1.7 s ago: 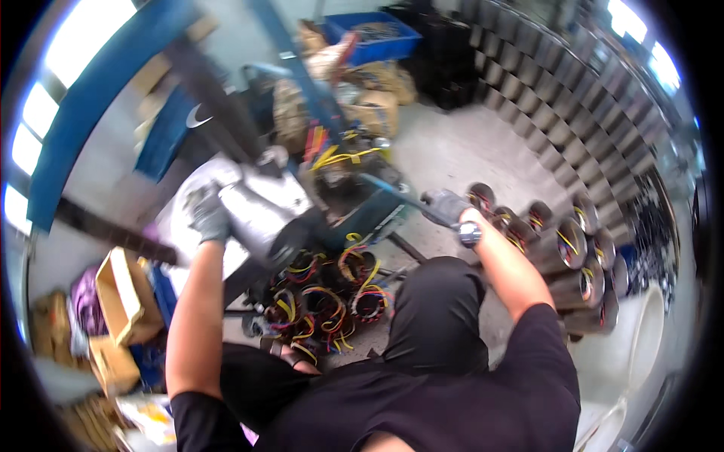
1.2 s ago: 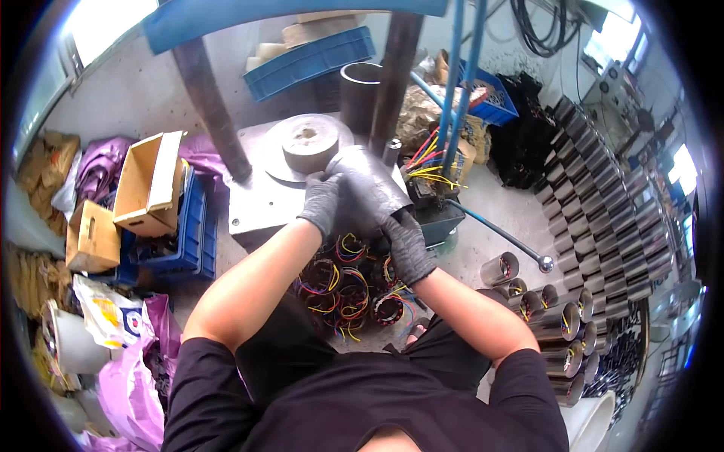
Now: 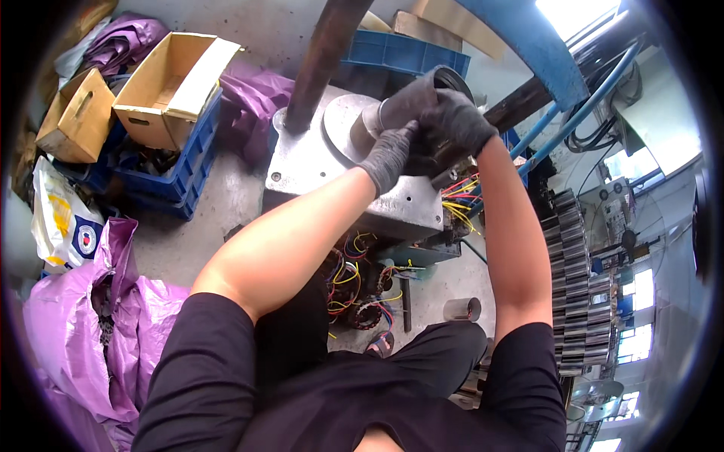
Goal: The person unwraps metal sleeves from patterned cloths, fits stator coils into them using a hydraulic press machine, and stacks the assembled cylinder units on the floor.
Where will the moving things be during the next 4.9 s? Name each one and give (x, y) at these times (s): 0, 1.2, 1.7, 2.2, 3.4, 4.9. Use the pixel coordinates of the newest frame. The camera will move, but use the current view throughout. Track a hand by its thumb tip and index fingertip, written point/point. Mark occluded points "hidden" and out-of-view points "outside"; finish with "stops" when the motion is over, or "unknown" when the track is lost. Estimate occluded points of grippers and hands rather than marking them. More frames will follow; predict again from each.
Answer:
dark grey cylindrical steel die: (416, 104) (403, 119) (414, 111) (465, 125) stops
stator coil with colored wires: hidden (328, 260) (356, 252) (438, 235) (435, 239) (424, 205)
left hand: (411, 121)/(424, 136) (384, 139)/(376, 142) (390, 152)/(384, 153) (425, 220)/(420, 213) (427, 212)/(424, 209) (417, 202)/(412, 189)
right hand: (422, 121)/(421, 112) (341, 279)/(320, 261) (374, 265)/(369, 261) (462, 243)/(453, 244) (456, 247)/(450, 237) (438, 254)/(439, 235)

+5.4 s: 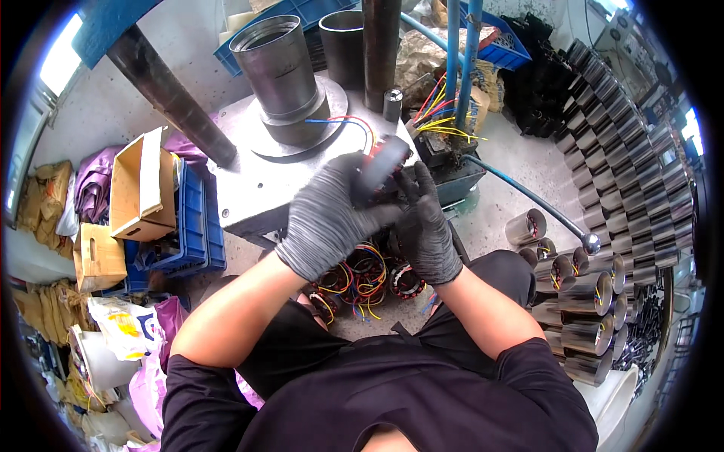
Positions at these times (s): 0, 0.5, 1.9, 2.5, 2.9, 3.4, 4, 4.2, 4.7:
stator coil with colored wires: (382, 168) (412, 191) (394, 218) (395, 220) (392, 220) (390, 219) (410, 211) (411, 218) (415, 206)
left hand: (390, 210)/(363, 165) (361, 179)/(362, 174) (402, 233)/(413, 190) (387, 213)/(407, 196) (377, 211)/(394, 192) (366, 187)/(355, 138) (379, 244)/(402, 197) (377, 249)/(392, 211) (393, 259)/(386, 214)
right hand: (425, 199)/(408, 161) (467, 177)/(414, 159) (438, 188)/(390, 179) (433, 188)/(394, 177) (426, 186)/(390, 180) (437, 182)/(384, 182) (463, 177)/(403, 174) (460, 176)/(396, 180) (427, 184)/(389, 177)

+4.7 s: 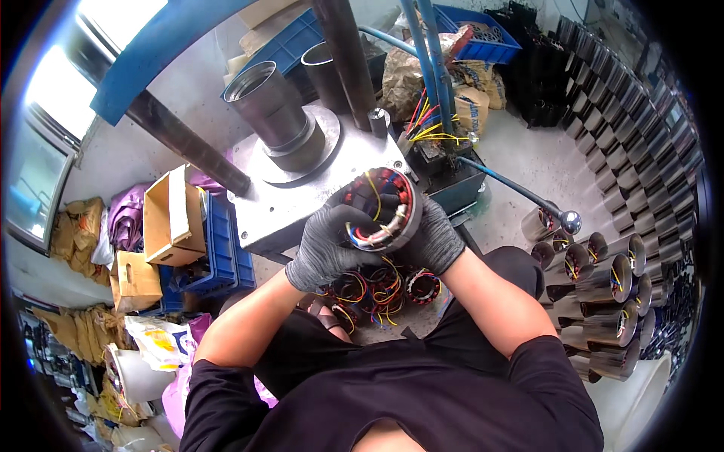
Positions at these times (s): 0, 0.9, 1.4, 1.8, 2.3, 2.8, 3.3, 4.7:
stator coil with colored wires: (380, 210) (382, 197) (252, 73) (247, 67) stops
left hand: (381, 261)/(370, 221) (375, 232)/(373, 210) (275, 109)/(257, 95) (259, 86)/(247, 78) (262, 90)/(251, 74) (233, 96)/(218, 83) (269, 302)/(263, 300) (240, 313)/(235, 313)
right hand: (404, 190)/(374, 189) (380, 215)/(373, 202) (371, 237)/(368, 223) (373, 267)/(367, 257) (377, 271)/(369, 264) (387, 269)/(379, 256) (480, 207)/(471, 185) (302, 232)/(296, 211)

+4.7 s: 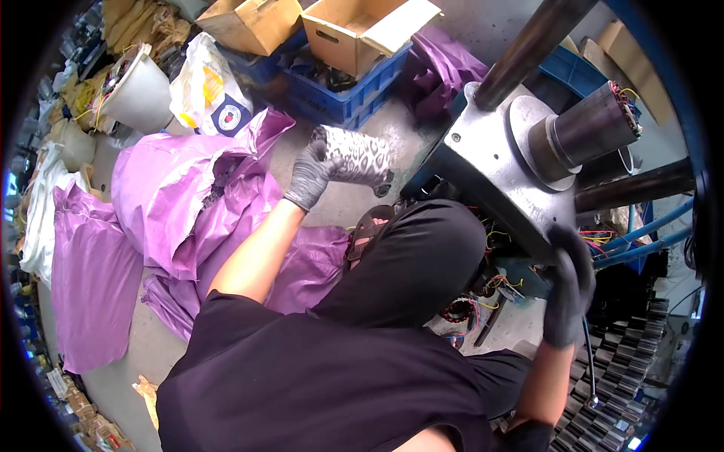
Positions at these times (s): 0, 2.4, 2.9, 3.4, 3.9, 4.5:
shiny metal sleeve: (360, 157) (402, 143) hidden hidden hidden (358, 167)
grey leopard-print cloth: (354, 155) (359, 130) (331, 156) (329, 177) (336, 175) (377, 123)
left hand: (343, 162)/(338, 156) (331, 126)/(348, 107) (328, 153)/(335, 141) (331, 174)/(333, 168) (336, 165)/(339, 161) (381, 109)/(392, 80)
right hand: (563, 255)/(562, 228) (446, 100)/(454, 92) (403, 113)/(405, 107) (370, 127)/(371, 121) (377, 133)/(378, 130) (380, 104)/(386, 82)

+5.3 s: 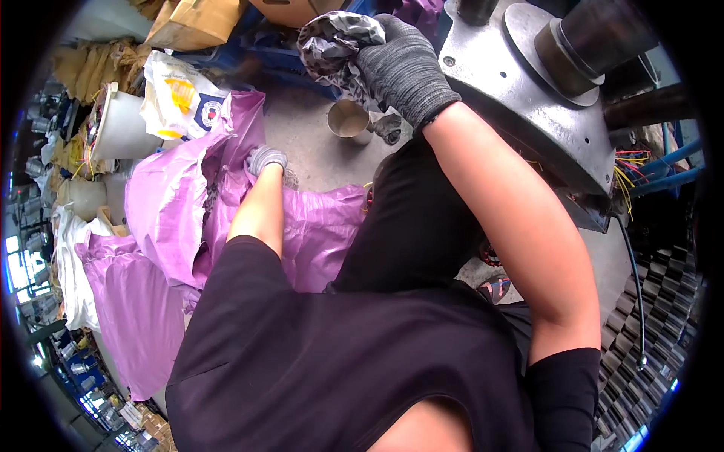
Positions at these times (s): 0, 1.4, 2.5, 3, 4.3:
grey leopard-print cloth: (338, 51) (338, 28) (361, 40) (320, 92) (290, 133)
grey leopard-print cloth: hidden (324, 97) (335, 118) (340, 168) (306, 160)
left hand: (277, 155)/(261, 151) (287, 113)/(285, 76) (276, 118)/(259, 115) (316, 148)/(331, 124) (281, 135)/(289, 120)
right hand: (354, 47)/(363, 30) (355, 58)/(348, 48) (375, 49)/(365, 33) (351, 153)/(324, 142) (308, 129)/(315, 66)

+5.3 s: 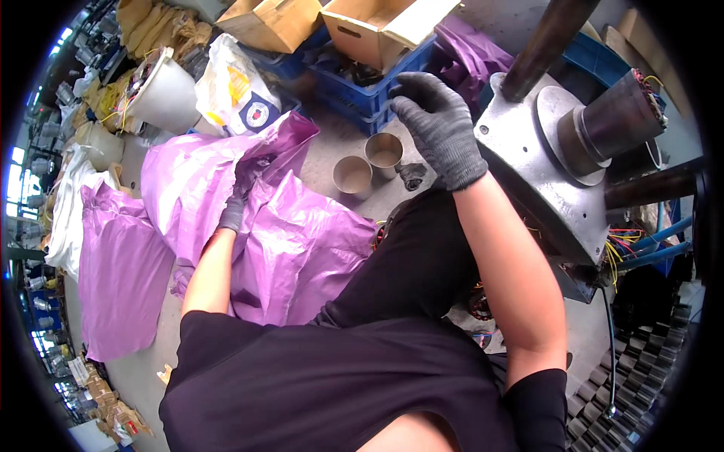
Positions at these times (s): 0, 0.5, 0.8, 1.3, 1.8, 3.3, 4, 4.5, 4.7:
blue press lever with chrome knob: (612, 345) (612, 345) (612, 345) (618, 348) (638, 322) (638, 338) stops
shiny metal sleeve: (353, 179) (360, 176) (367, 177) (388, 133) (635, 88) (654, 63) (652, 66) (656, 76) (651, 62)
left hand: (242, 198)/(239, 190) (353, 198)/(344, 179) (350, 196)/(340, 187) (321, 132)/(318, 134) (520, 44)/(508, 36) unknown
right hand: (395, 103)/(395, 81) (637, 329)/(653, 304) (612, 400)/(627, 398) (622, 402)/(630, 402) unknown

